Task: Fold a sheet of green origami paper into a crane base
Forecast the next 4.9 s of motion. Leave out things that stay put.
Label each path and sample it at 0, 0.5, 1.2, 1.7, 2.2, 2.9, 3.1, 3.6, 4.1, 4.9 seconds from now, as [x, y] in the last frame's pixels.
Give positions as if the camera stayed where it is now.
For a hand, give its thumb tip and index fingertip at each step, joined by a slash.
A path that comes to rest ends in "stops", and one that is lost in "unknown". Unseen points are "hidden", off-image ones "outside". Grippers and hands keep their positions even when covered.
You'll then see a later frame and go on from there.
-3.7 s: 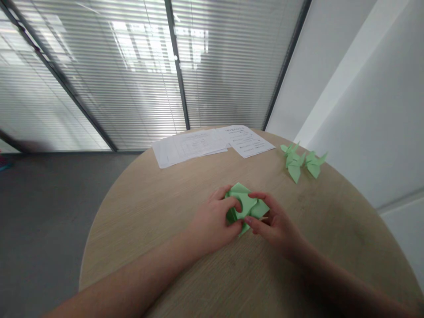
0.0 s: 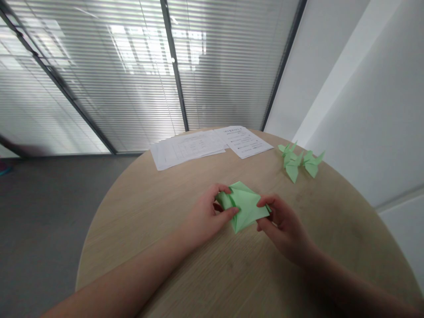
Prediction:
partly folded green origami paper: [243, 206] [247, 205] [246, 205] [242, 207] [241, 208] [243, 211] [241, 213] [243, 216] [243, 219] [240, 224]
left hand: [236, 210]/[230, 196] [237, 214]/[235, 191] [225, 205]/[230, 203] [230, 200]/[228, 200] [226, 209]/[231, 198] [230, 207]/[231, 203] [227, 209]/[233, 201] [223, 213]/[238, 204] [232, 204]/[235, 208] [235, 209]/[241, 203]
right hand: [257, 219]/[258, 210] [263, 211]/[265, 202] [260, 212]/[258, 198] [255, 210]/[251, 194] [252, 213]/[252, 203] [257, 204]/[259, 205] [255, 206]/[256, 207] [250, 218]/[251, 206] [251, 209]/[251, 208] [246, 214]/[243, 214]

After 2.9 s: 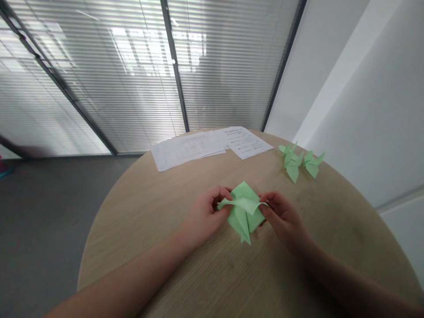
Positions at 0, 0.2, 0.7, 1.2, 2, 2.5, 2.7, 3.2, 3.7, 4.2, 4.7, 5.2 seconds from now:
partly folded green origami paper: [244, 211] [242, 213] [244, 216] [244, 219] [241, 224] [244, 224] [243, 221] [238, 221] [238, 221] [238, 214] [240, 212] [245, 208]
left hand: [231, 207]/[232, 203] [228, 209]/[234, 201] [224, 213]/[239, 204] [233, 204]/[236, 208] [236, 209]/[242, 203] [234, 206]/[241, 203] [231, 212]/[239, 194] [231, 211]/[238, 198] [228, 208]/[239, 204] [225, 203]/[233, 193] [223, 206]/[231, 185] [226, 206]/[230, 182]
right hand: [258, 204]/[260, 205] [256, 206]/[257, 207] [251, 218]/[252, 206] [252, 209]/[252, 208] [247, 214]/[244, 214] [247, 215]/[244, 200] [249, 213]/[247, 196] [253, 221]/[244, 202] [252, 217]/[238, 199] [246, 229]/[243, 191] [243, 216]/[246, 193] [237, 219]/[238, 208]

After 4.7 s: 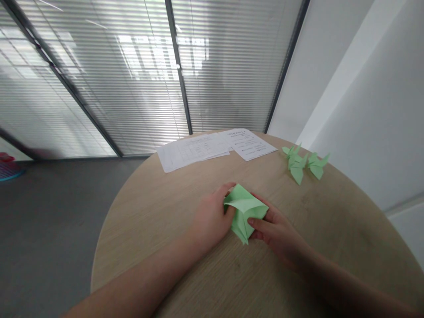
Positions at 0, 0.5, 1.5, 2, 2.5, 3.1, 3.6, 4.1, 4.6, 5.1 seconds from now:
partly folded green origami paper: [245, 212] [250, 208] [254, 205] [251, 207] [248, 207] [249, 207] [251, 207] [256, 203] [255, 202] [254, 206]
left hand: [229, 206]/[237, 186] [232, 206]/[236, 183] [236, 210]/[247, 209] [234, 203]/[237, 188] [230, 196]/[234, 189] [227, 193]/[231, 193] [225, 193]/[223, 183] [234, 210]/[248, 199] [236, 204]/[233, 174] [234, 201]/[235, 207]
right hand: [248, 216]/[251, 194] [243, 218]/[243, 209] [252, 211]/[254, 208] [252, 217]/[252, 208] [252, 215]/[251, 203] [256, 215]/[254, 202] [258, 213]/[253, 201] [260, 210]/[254, 198] [255, 212]/[256, 209] [248, 218]/[260, 187]

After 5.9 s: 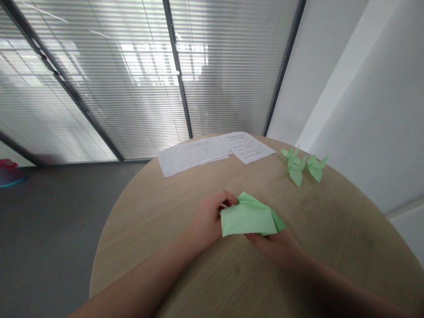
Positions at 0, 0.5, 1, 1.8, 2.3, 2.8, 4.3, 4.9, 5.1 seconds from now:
partly folded green origami paper: [252, 216] [242, 218] [244, 216] [247, 220] [246, 223] [242, 221] [249, 214] [254, 209] [249, 211]
left hand: [236, 216]/[236, 209] [226, 206]/[239, 201] [229, 207]/[239, 202] [226, 195]/[241, 209] [234, 199]/[245, 208] [235, 201]/[242, 202] [234, 198]/[243, 205] [238, 207]/[241, 190] [233, 208]/[239, 194]
right hand: [245, 229]/[241, 208] [267, 230]/[256, 204] [254, 222]/[250, 206] [264, 212]/[248, 207] [263, 212]/[242, 209] [253, 225]/[239, 204] [262, 215]/[250, 205] [269, 212]/[256, 199] [260, 218]/[247, 204]

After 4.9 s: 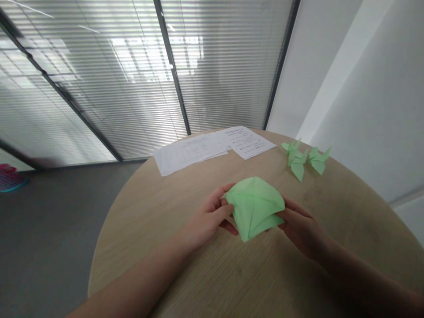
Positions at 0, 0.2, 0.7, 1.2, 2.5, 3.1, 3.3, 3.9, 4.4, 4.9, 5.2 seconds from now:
partly folded green origami paper: [254, 208] [249, 210] [246, 223] [248, 221] [259, 218] [261, 223] [263, 225] [264, 223] [268, 228] [273, 226] [277, 227]
left hand: [238, 207]/[240, 188] [232, 207]/[238, 192] [231, 218]/[234, 212] [227, 221]/[235, 224] [251, 239]/[251, 237] [248, 235]/[247, 239] [248, 235]/[248, 238] [247, 230]/[246, 224] [250, 232]/[255, 228] [253, 237]/[257, 233] [257, 244]/[259, 241]
right hand: [270, 210]/[256, 197] [260, 216]/[247, 203] [262, 226]/[253, 201] [258, 226]/[248, 193] [262, 188]/[261, 191] [244, 194]/[247, 199] [243, 199]/[244, 202] [249, 198]/[250, 205] [263, 206]/[265, 212] [313, 223]/[309, 218] [290, 243]/[292, 238]

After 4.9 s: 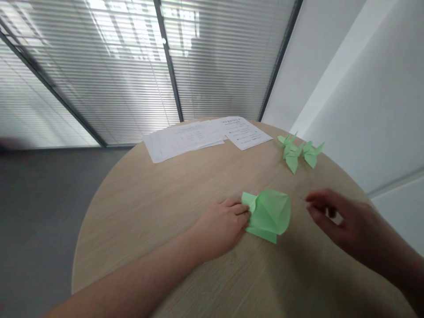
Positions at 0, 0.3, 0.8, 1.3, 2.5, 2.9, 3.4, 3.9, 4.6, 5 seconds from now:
partly folded green origami paper: [267, 215] [270, 215] [261, 211] [259, 208] [248, 202] [248, 201] [241, 211] stops
left hand: [247, 225]/[251, 221] [251, 231]/[253, 229] [253, 229]/[258, 224] [255, 234]/[256, 233] [251, 241]/[256, 226] [246, 233]/[252, 229] [225, 190]/[233, 175] [231, 193]/[234, 194] [229, 192]/[229, 192] [239, 196]/[240, 196]
right hand: [305, 211]/[301, 208] [281, 230]/[283, 226] [265, 213]/[269, 216] [261, 210]/[268, 211] [267, 241]/[260, 241] [257, 238]/[259, 242] [254, 230]/[256, 235] [252, 227]/[251, 231] [252, 220]/[249, 211] [253, 222]/[248, 188]

